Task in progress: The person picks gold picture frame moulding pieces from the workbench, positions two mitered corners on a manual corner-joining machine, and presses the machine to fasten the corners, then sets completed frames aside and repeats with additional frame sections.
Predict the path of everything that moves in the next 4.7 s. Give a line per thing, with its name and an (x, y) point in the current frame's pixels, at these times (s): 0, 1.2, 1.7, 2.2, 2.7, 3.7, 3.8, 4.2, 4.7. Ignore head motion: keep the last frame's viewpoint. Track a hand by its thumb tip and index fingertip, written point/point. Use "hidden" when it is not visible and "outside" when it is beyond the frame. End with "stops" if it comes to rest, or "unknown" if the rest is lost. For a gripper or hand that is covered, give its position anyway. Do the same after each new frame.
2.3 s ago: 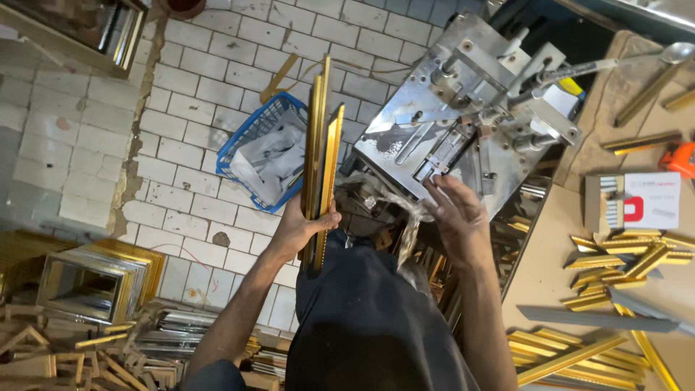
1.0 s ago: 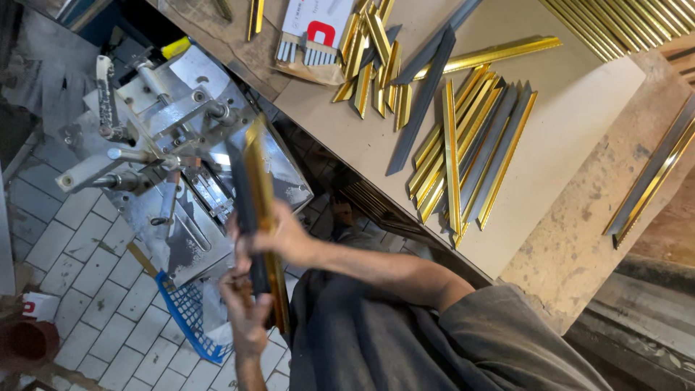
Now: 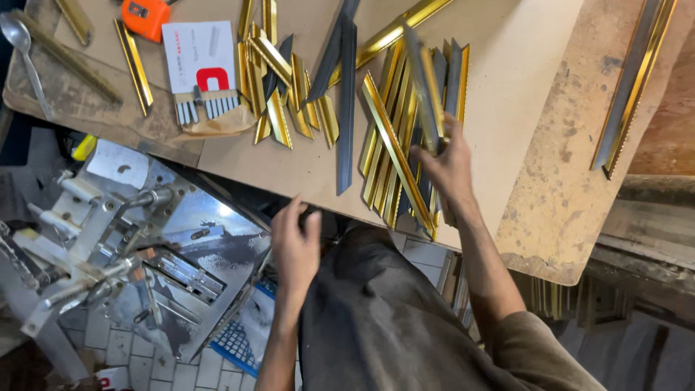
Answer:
large bundle of gold and grey mouldings: (404, 141) (406, 133) (481, 131) (444, 137) (449, 144) (447, 142) (447, 142) (447, 142) (485, 142)
long gold moulding strip: (346, 103) (346, 103) (346, 103) (346, 103) (346, 103) (392, 63) (401, 63) (403, 99) (450, 112)
long gold moulding strip: (386, 38) (386, 38) (386, 38) (386, 38) (386, 38) (421, 65) (421, 60) (420, 108) hidden
long grey-backed moulding strip: hidden hidden hidden hidden (493, 135) (504, 139) (504, 138) (504, 136) (514, 127)
left hand: (315, 216)/(297, 196) (420, 141)/(411, 127) (459, 172)/(455, 97) (443, 151)/(415, 142) (429, 166)/(397, 136) (377, 124)/(364, 108) (382, 124)/(368, 105) (396, 158)/(376, 134) (451, 172)/(430, 136)
right hand: (414, 147)/(443, 115) (397, 160)/(407, 130) (416, 173)/(433, 129) (433, 171)/(454, 149) (483, 174)/(497, 157) (508, 175)/(499, 167) (509, 173)/(499, 167) (506, 171)/(499, 165) (504, 157)/(519, 141)

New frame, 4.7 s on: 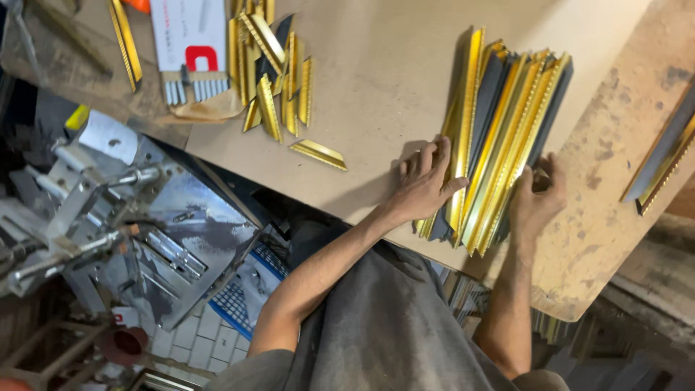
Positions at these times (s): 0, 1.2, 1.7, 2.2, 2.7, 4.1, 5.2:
large bundle of gold and grey mouldings: (505, 150) (489, 135) stops
long gold moulding strip: (467, 114) (285, 199) (210, 217) (212, 216) (217, 214) (383, 81) (383, 81)
short gold moulding piece: (318, 154) (132, 276) (147, 240) (166, 227) (186, 221) outside outside
left hand: (461, 179)/(444, 136) (180, 264)/(173, 262) (170, 241)/(152, 239) (172, 242)/(156, 243) (180, 242)/(166, 245) (174, 267)/(150, 267) (185, 253)/(171, 246)
right hand: (525, 168)/(547, 153) (315, 193)/(301, 184) (222, 216)/(207, 208) (207, 212)/(193, 203) (210, 212)/(193, 205) (302, 164)/(293, 154) (272, 233)/(253, 222)

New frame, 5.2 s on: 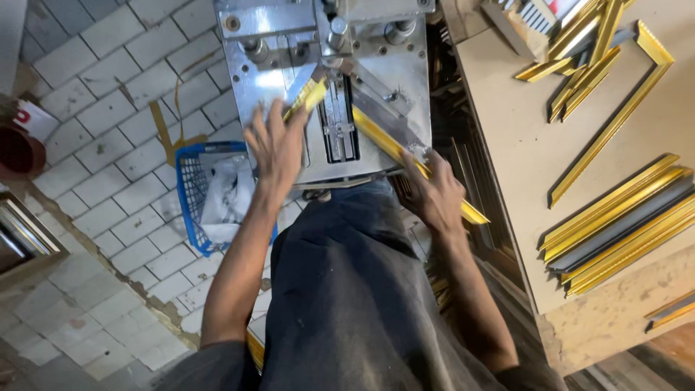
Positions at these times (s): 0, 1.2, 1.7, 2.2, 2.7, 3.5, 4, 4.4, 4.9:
long gold moulding strip: (608, 133) (608, 133) (608, 133) (628, 176) (341, 156) (330, 157) (330, 158) (331, 177) (257, 192)
long gold moulding strip: (418, 163) (404, 123) (348, 181) (354, 187) (302, 209) (279, 139) (282, 144) (298, 135) (240, 128)
short gold moulding piece: (653, 43) (653, 43) (653, 43) (505, 67) (362, 89) (356, 85) (357, 88) (372, 104) (173, 155)
short gold moulding piece: (306, 100) (316, 87) (271, 208) (273, 207) (228, 269) (237, 213) (239, 214) (237, 211) (292, 157)
left hand: (305, 127)/(305, 111) (310, 105)/(300, 101) (341, 172)/(345, 167) (363, 172)/(359, 161) (296, 212)/(290, 200) (312, 113)/(304, 94) (314, 112)/(308, 100) (287, 156)/(259, 141) (184, 201)/(188, 189)
right hand: (412, 176)/(411, 154) (368, 112)/(375, 93) (454, 176)/(485, 160) (568, 172)/(564, 171) (377, 163)/(396, 125) (359, 124)/(372, 87) (368, 117)/(383, 93) (365, 127)/(374, 116) unknown

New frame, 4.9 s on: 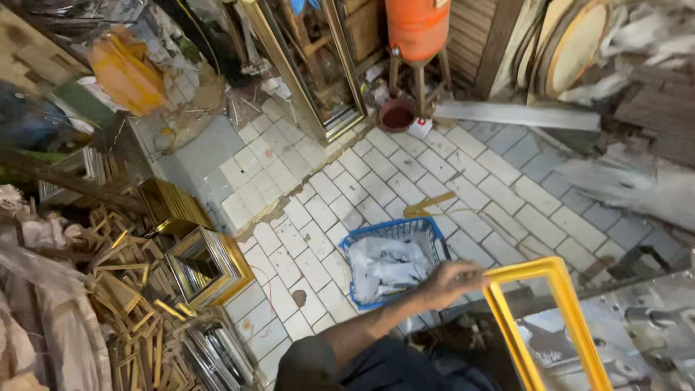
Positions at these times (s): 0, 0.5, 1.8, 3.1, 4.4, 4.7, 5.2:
long gold moulding strip: (513, 339) (520, 390) (529, 339) outside stops
long gold moulding strip: (581, 326) (528, 340) outside outside stops
short gold moulding piece: (526, 268) (440, 309) (453, 315) outside stops
short gold moulding piece: (541, 365) outside outside hidden hidden hidden hidden
short gold moulding piece: hidden hidden hidden (545, 347) (578, 377) (622, 389) (621, 389)
left hand: (488, 278)/(491, 276) outside (592, 381)/(599, 372) (546, 357)/(559, 347) (550, 373)/(564, 369) (597, 382)/(615, 376) (601, 389)/(609, 378)

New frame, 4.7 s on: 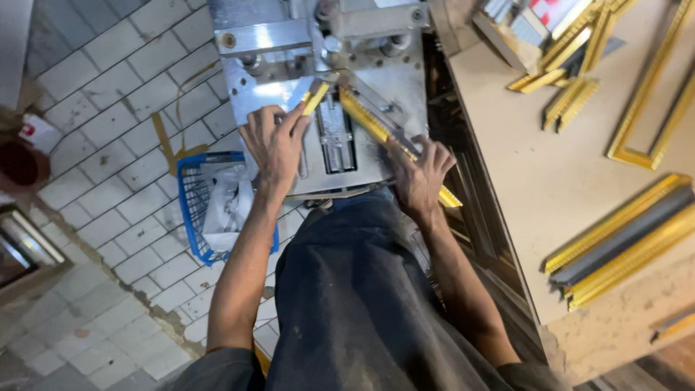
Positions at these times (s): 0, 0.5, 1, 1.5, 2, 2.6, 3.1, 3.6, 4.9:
short gold moulding piece: (314, 100) (312, 104) (313, 99) (536, 49) hidden hidden hidden hidden hidden
long gold moulding strip: (400, 147) (397, 135) (400, 136) (557, 135) (624, 131) stops
short gold moulding piece: hidden hidden hidden (279, 135) (275, 129) (341, 169) (304, 171) (316, 124) (314, 99)
long gold moulding strip: hidden hidden hidden hidden (665, 232) (665, 232) (603, 228) (463, 186) (404, 139)
short grey-backed moulding piece: hidden hidden hidden hidden (569, 109) (597, 120) stops
left hand: (309, 119)/(301, 103) (313, 122)/(301, 112) (309, 119)/(297, 118) (291, 139)/(281, 125) (281, 135)/(268, 119) (347, 178)/(341, 162) (304, 182)/(305, 163) (302, 146)/(305, 133) (309, 120)/(300, 117)
right hand: (393, 150)/(390, 131) (363, 123)/(364, 105) (364, 119)/(365, 98) (526, 192)/(535, 180) (556, 122)/(564, 124) (586, 202)/(631, 210) (602, 206)/(613, 217) (451, 184)/(450, 167) (374, 127)/(377, 108)

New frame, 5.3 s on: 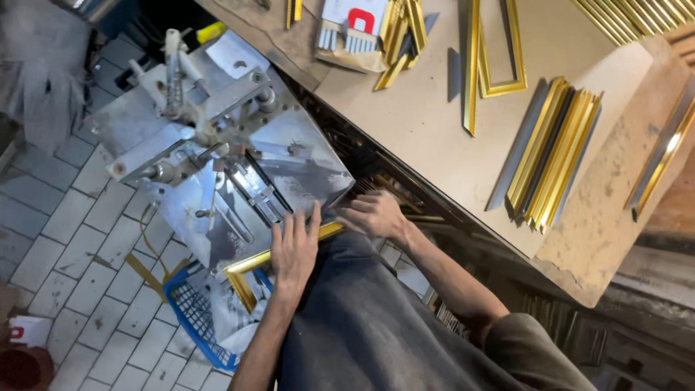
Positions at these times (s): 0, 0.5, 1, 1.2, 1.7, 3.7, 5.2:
short gold moulding piece: hidden outside (372, 98) (291, 148) (279, 155) hidden (258, 156)
long gold moulding strip: (471, 65) (490, 47) (333, 183) (292, 224) (289, 240) hidden (265, 226)
short gold moulding piece: (240, 290) (218, 301) (193, 307) (229, 359) (216, 327) hidden (216, 308)
long gold moulding strip: (285, 249) (276, 246) (275, 260) (272, 291) (207, 248) hidden (200, 231)
left hand: (304, 226)/(303, 215) (277, 242)/(262, 226) (277, 248)/(270, 247) (278, 286)/(269, 278) (240, 226)/(225, 209) unknown
right hand: (345, 209)/(351, 203) (472, 89)/(480, 98) (324, 203)/(321, 187) (309, 207)/(313, 165) (302, 195)/(291, 173) (286, 177)/(278, 150) (291, 172)/(278, 149)

